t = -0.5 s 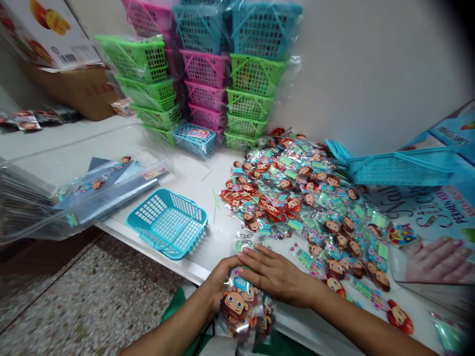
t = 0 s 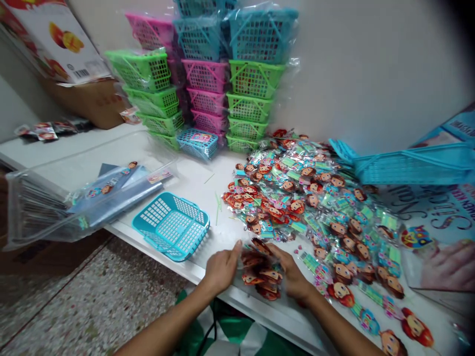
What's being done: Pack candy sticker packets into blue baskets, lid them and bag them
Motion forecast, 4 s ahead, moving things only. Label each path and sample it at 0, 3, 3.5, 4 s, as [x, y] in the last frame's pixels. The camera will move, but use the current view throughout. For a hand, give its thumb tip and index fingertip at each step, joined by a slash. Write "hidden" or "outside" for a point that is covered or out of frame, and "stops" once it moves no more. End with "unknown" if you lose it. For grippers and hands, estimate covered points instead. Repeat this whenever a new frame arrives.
bundle of candy sticker packets: [261, 269] [252, 273] [248, 287] [243, 294]
right hand: [260, 273]/[255, 247] [267, 264]/[244, 256] [248, 289]/[227, 283] [250, 287]/[236, 271]

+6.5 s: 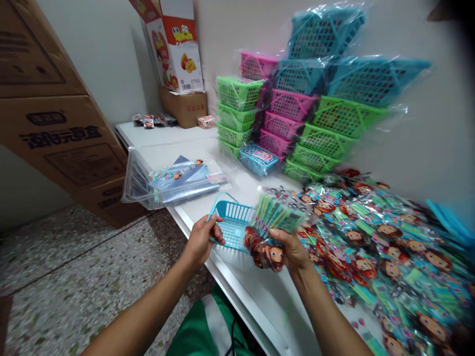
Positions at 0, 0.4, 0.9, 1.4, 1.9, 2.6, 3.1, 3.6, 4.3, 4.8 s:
bundle of candy sticker packets: hidden [264, 227] [245, 239] [241, 241] [241, 241] [242, 241] [242, 241] [234, 235] stops
blue plastic basket: [235, 225] [232, 238] [249, 239] [248, 239] [248, 240] [247, 240] [247, 239] [231, 231] stops
left hand: [218, 216]/[224, 221] [215, 213]/[217, 206] [218, 219]/[223, 216] [218, 219]/[222, 215] [217, 220]/[222, 216] [216, 221]/[221, 216] [217, 221]/[221, 215] [203, 214]/[204, 210] [284, 307]/[293, 295] [288, 300]/[297, 287]

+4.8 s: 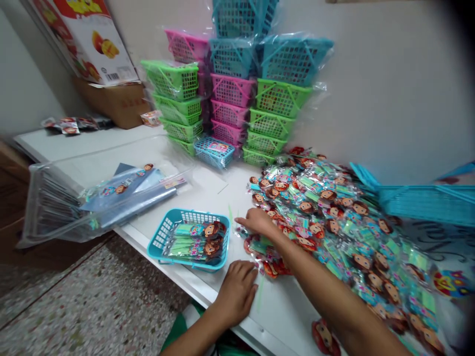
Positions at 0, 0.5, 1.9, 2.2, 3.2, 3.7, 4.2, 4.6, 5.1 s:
loose green candy sticks: [231, 217] [233, 208] [236, 196] [254, 197] [256, 196] [262, 202] [263, 208] [312, 259] [287, 288]
left hand: [257, 289]/[263, 274] [253, 285]/[259, 276] [252, 275]/[252, 254] [276, 272]/[269, 245] [287, 286]/[290, 257] [303, 303]/[308, 275] [275, 279]/[285, 269] [262, 300]/[257, 295] [259, 289]/[254, 288]
right hand: [239, 220]/[249, 223] [235, 216]/[237, 211] [234, 197]/[236, 195] [252, 201]/[257, 206] [255, 204]/[256, 206] [268, 210]/[267, 209] [260, 209]/[261, 208] [304, 256]/[296, 254] [288, 301]/[286, 280]

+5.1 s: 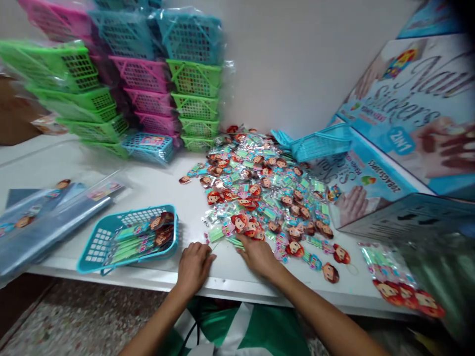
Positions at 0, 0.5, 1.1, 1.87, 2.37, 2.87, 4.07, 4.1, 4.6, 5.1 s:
loose green candy sticks: [235, 241] [253, 238] [312, 246] [297, 255] [289, 260] [359, 239] [330, 238] stops
red-haired doll candy packet: hidden hidden [253, 247] hidden hidden [255, 253] [218, 239] [217, 242] [219, 245] [211, 248]
left hand: [213, 253]/[211, 255] [215, 249]/[213, 251] [245, 259]/[247, 255] [265, 265]/[266, 266] [272, 253]/[270, 245] [252, 263]/[251, 247] [213, 222]/[224, 225] [215, 222]/[224, 223] [212, 224]/[216, 221] [210, 226]/[216, 223]
right hand: [238, 251]/[236, 237] [242, 241]/[237, 242] [283, 235]/[275, 233] [259, 269]/[265, 231] [285, 266]/[279, 262] [345, 244]/[352, 243] [230, 239]/[219, 238] [228, 247]/[216, 247] [237, 196]/[234, 188] [230, 184]/[223, 177]

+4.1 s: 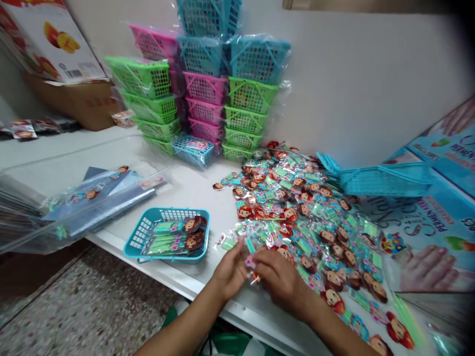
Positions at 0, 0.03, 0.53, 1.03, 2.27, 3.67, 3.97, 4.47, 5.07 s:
loose green candy sticks: [405, 314] [405, 314] [405, 314] [405, 314] hidden [336, 293] [322, 292] [328, 287] [333, 262]
red-haired doll candy packet: [252, 262] [250, 265] [248, 268] [241, 269] [302, 328] [295, 321] [297, 322] [293, 328] [290, 291]
left hand: [249, 242]/[259, 248] [251, 242]/[259, 246] [245, 242]/[248, 239] [245, 245]/[249, 242] [324, 305]/[322, 310] [327, 326]/[318, 325] [327, 326]/[320, 328] [321, 327]/[322, 329] [307, 284]/[306, 286]
right hand: [265, 268]/[254, 263] [262, 276]/[250, 273] [273, 218]/[271, 208] [265, 202]/[258, 192] unknown

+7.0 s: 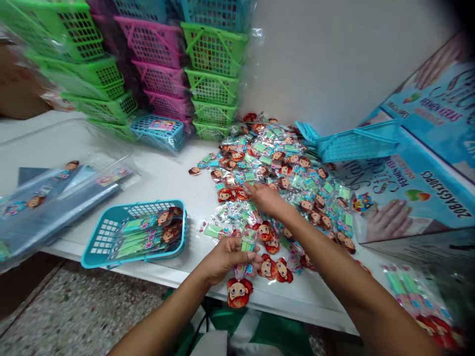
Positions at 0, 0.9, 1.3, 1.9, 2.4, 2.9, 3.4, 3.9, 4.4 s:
red-haired doll candy packet: [243, 269] [249, 277] [249, 263] [252, 267] [250, 278] [254, 276] [256, 280] [257, 277] [257, 276]
left hand: [257, 257]/[260, 252] [263, 265]/[269, 265] [263, 274]/[266, 252] [263, 268]/[273, 255] [265, 270]/[274, 261] [266, 268]/[273, 260] [268, 270]/[274, 260] [268, 266]/[275, 257] [270, 269]/[277, 261]
right hand: [254, 196]/[245, 191] [264, 241]/[253, 234] [268, 250]/[256, 249] [265, 238]/[264, 247] [273, 240]/[270, 245] [275, 245]/[271, 246] [270, 258]/[273, 261] [271, 255]/[276, 259] [267, 253]/[274, 260]

